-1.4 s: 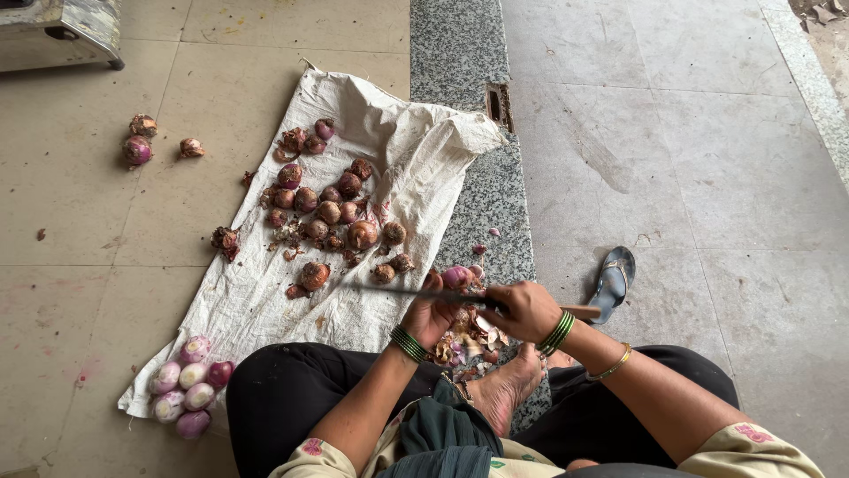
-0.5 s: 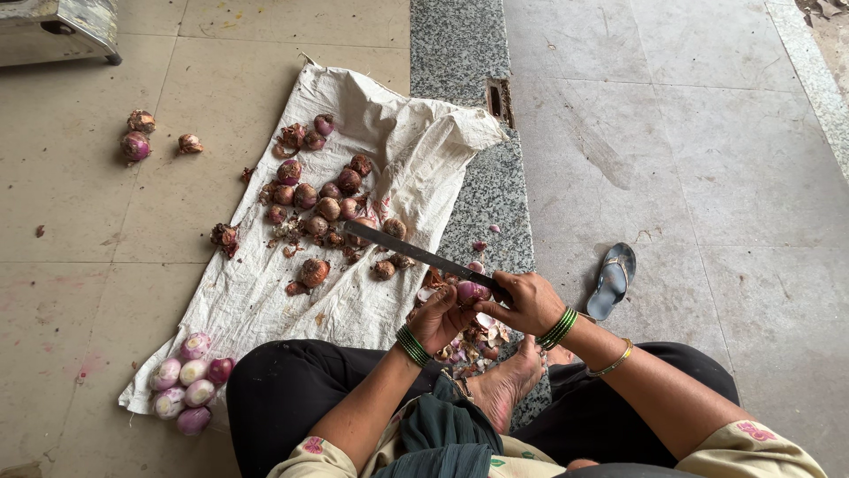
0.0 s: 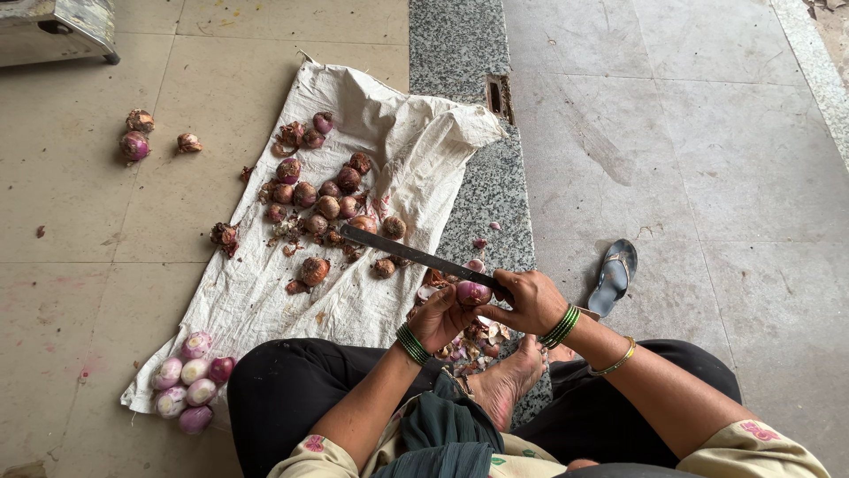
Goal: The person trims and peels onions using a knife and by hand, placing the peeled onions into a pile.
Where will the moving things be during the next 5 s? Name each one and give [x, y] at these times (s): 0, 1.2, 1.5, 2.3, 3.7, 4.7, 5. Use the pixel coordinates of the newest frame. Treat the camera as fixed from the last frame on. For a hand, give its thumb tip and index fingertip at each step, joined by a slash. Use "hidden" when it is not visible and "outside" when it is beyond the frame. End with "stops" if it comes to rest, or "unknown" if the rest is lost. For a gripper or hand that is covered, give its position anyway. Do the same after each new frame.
long knife with wooden handle: [455, 270] [457, 251] [455, 253] [453, 264] [464, 250] [450, 263] [453, 257]
small red onion: [472, 292] [474, 291] [471, 288] [474, 283] [469, 275] [465, 291] [465, 288]
left hand: [451, 285]/[474, 286] [455, 296]/[477, 280] [454, 299]/[473, 278] [467, 303]/[468, 274] [453, 280]/[469, 269] [453, 294]/[466, 262] [462, 305]/[466, 270]
right hand: [477, 316]/[501, 299] [479, 307]/[494, 304] [479, 303]/[481, 296] [472, 309]/[479, 293] [488, 282]/[497, 280] [477, 295]/[490, 303] [475, 308]/[497, 301]

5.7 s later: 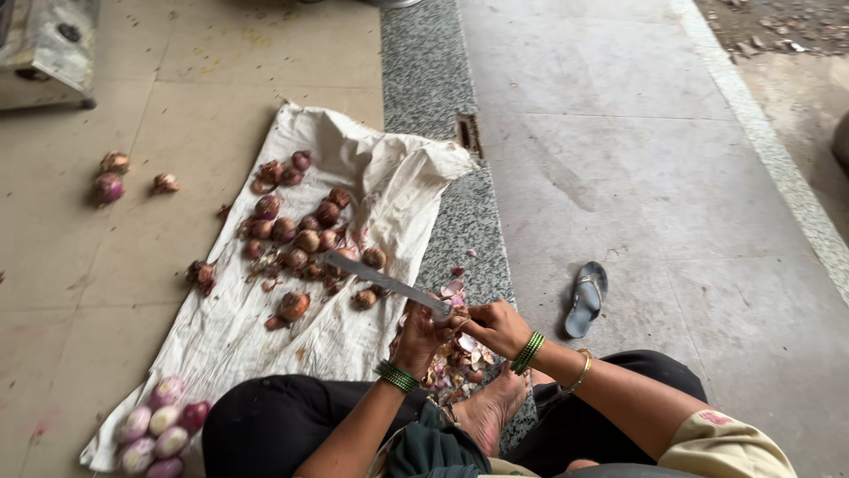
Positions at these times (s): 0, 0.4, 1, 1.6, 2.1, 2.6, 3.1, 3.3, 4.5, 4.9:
long knife with wooden handle: [418, 296] [425, 284] [460, 300] [434, 286] [434, 291] [452, 328] [435, 286] [431, 293] [433, 285] [439, 352]
small red onion: [447, 316] [451, 310] [432, 307] [451, 312] [446, 312] [445, 305] [446, 312] [444, 314] [444, 312] [440, 302]
left hand: [453, 327]/[440, 292] [454, 328]/[452, 297] [431, 305]/[437, 293] [447, 321]/[456, 287] [446, 320]/[455, 297] [442, 319]/[454, 290] [434, 322]/[444, 304] [436, 321]/[447, 305] [439, 318]/[443, 294] [433, 310]/[436, 291]
right hand: [454, 322]/[457, 325] [459, 309]/[463, 308] [475, 318]/[488, 315] [461, 323]/[469, 319] [464, 315]/[470, 321] [461, 345]/[469, 339] [459, 322]/[471, 333] [457, 324]/[465, 338] [461, 316]/[462, 332] [453, 353]/[466, 353]

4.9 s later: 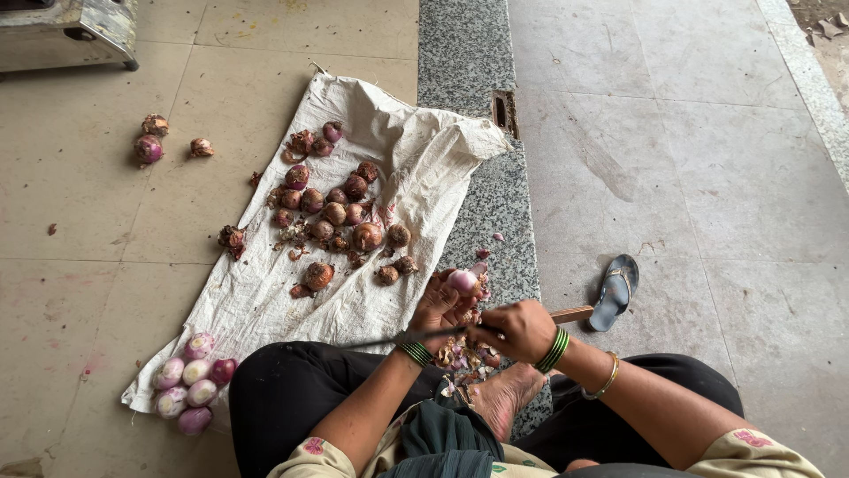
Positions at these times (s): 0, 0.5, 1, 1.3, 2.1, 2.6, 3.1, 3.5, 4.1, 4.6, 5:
long knife with wooden handle: [458, 331] [461, 261] [457, 258] [456, 262] [494, 291] [481, 257] [510, 228] [497, 243] [496, 230] [469, 268] [484, 344]
small red onion: [462, 281] [469, 287] [470, 287] [470, 286] [423, 308] [162, 387] [212, 361] stops
large red onion: [367, 236] [367, 236] [367, 236] [367, 236] [367, 236] [367, 236] [367, 236] [354, 237] [409, 291] [467, 297] [395, 286]
left hand: [454, 289]/[457, 270] [458, 296]/[472, 274] [466, 294]/[473, 276] [466, 293]/[472, 274] [423, 286]/[433, 284] [205, 329]/[184, 326] [276, 280]/[267, 269] [358, 241]/[366, 220] [404, 284]/[413, 284] [447, 303]/[465, 291] [381, 272]/[393, 274]
right hand: [472, 333]/[484, 334] [482, 306]/[500, 310] [485, 295]/[499, 315] [485, 297]/[499, 312] [508, 319]/[521, 305] [520, 303]/[524, 292] [534, 281]/[540, 280] [529, 287]/[542, 283] [521, 282]/[534, 281] [495, 321]/[510, 315] [508, 349]/[515, 354]

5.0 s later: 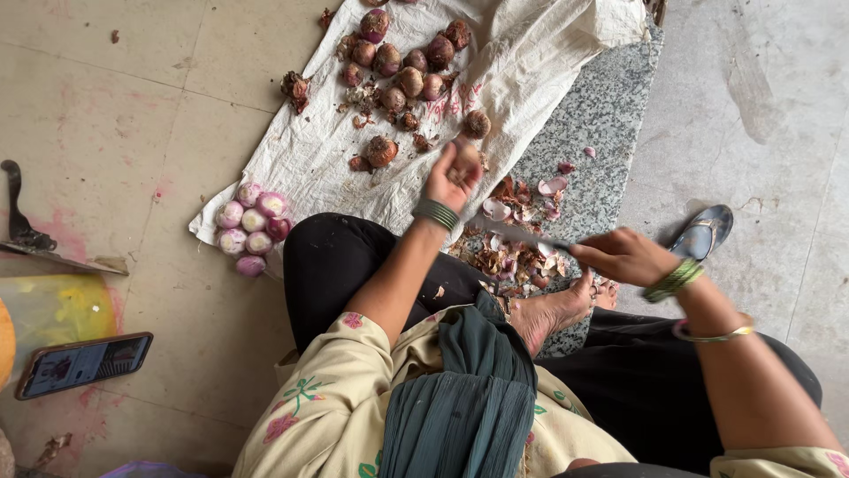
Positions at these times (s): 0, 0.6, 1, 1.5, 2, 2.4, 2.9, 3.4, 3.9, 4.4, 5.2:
long knife with wooden handle: [550, 243] [626, 272] [690, 120] [552, 139] [546, 137] [549, 144] [542, 135] [537, 139] [531, 161] [562, 184] [554, 154]
large red onion: [463, 162] [458, 141] [482, 138] [547, 193] [546, 189] [547, 187] [538, 175] [536, 180] [534, 184] [538, 174] [542, 178]
left hand: [455, 141]/[467, 145] [445, 135]/[456, 135] [478, 132]/[483, 125] [536, 218]/[555, 162] [544, 221]/[549, 156] [550, 214]/[548, 149] [547, 206]/[543, 147] [549, 214]/[554, 147] [546, 212]/[558, 156] [539, 193]/[547, 160] [530, 189]/[545, 135]
right hand: [578, 255]/[581, 261] [608, 266]/[624, 274] [697, 178]/[684, 192] [558, 225]/[589, 205] [552, 217]/[581, 218] [552, 213]/[579, 218] [553, 196]/[566, 213] [558, 190]/[548, 205] [557, 192]/[557, 206] [564, 193]/[581, 201] [566, 205]/[588, 198]

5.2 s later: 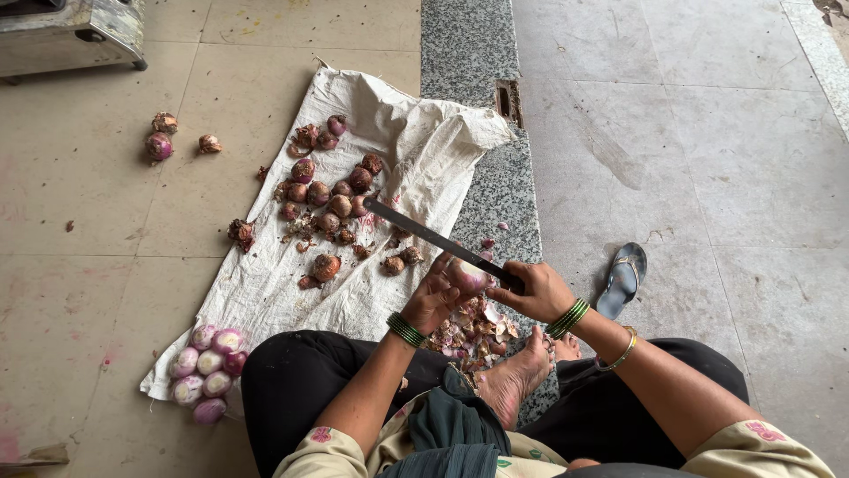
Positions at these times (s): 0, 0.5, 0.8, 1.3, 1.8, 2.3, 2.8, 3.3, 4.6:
long knife with wooden handle: [467, 256] [453, 274] [455, 284] [476, 295] [487, 311] [460, 259] stops
left hand: [456, 289]/[455, 243] [454, 296]/[466, 260] [454, 288]/[470, 260] [458, 292]/[467, 259] [450, 272]/[452, 248] [460, 287]/[459, 247] [466, 293]/[463, 251] [465, 289]/[470, 255] [463, 291]/[474, 259]
right hand: [489, 295]/[506, 284] [481, 304]/[499, 301] [480, 299]/[491, 300] [488, 300]/[509, 297] [487, 317]/[504, 315] [482, 300]/[504, 296] [479, 297]/[501, 294] [488, 286]/[499, 297] [484, 297]/[504, 289]

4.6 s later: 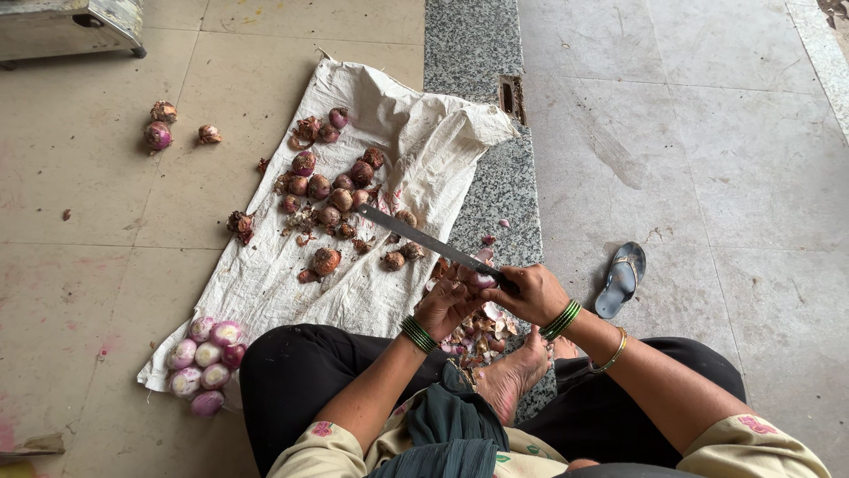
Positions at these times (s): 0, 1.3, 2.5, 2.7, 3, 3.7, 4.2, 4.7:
long knife with wooden handle: [459, 258] [464, 306] [466, 259] [469, 271] [468, 278] [466, 315] [472, 250] [475, 272]
large red onion: [478, 279] [461, 267] [481, 280] [475, 280] [475, 284] [470, 271] [475, 277] [469, 286]
left hand: [463, 289]/[475, 257] [451, 274]/[457, 256] [468, 290]/[476, 273] [463, 291]/[476, 269] [463, 287]/[474, 275] [455, 272]/[469, 258] [455, 274]/[472, 260] [462, 278]/[479, 276]
right hand: [484, 295]/[503, 288] [480, 303]/[488, 312] [487, 299]/[508, 292] [485, 295]/[509, 292] [484, 293]/[509, 297] [481, 322]/[488, 316] [491, 292]/[512, 285] [490, 298]/[513, 290]

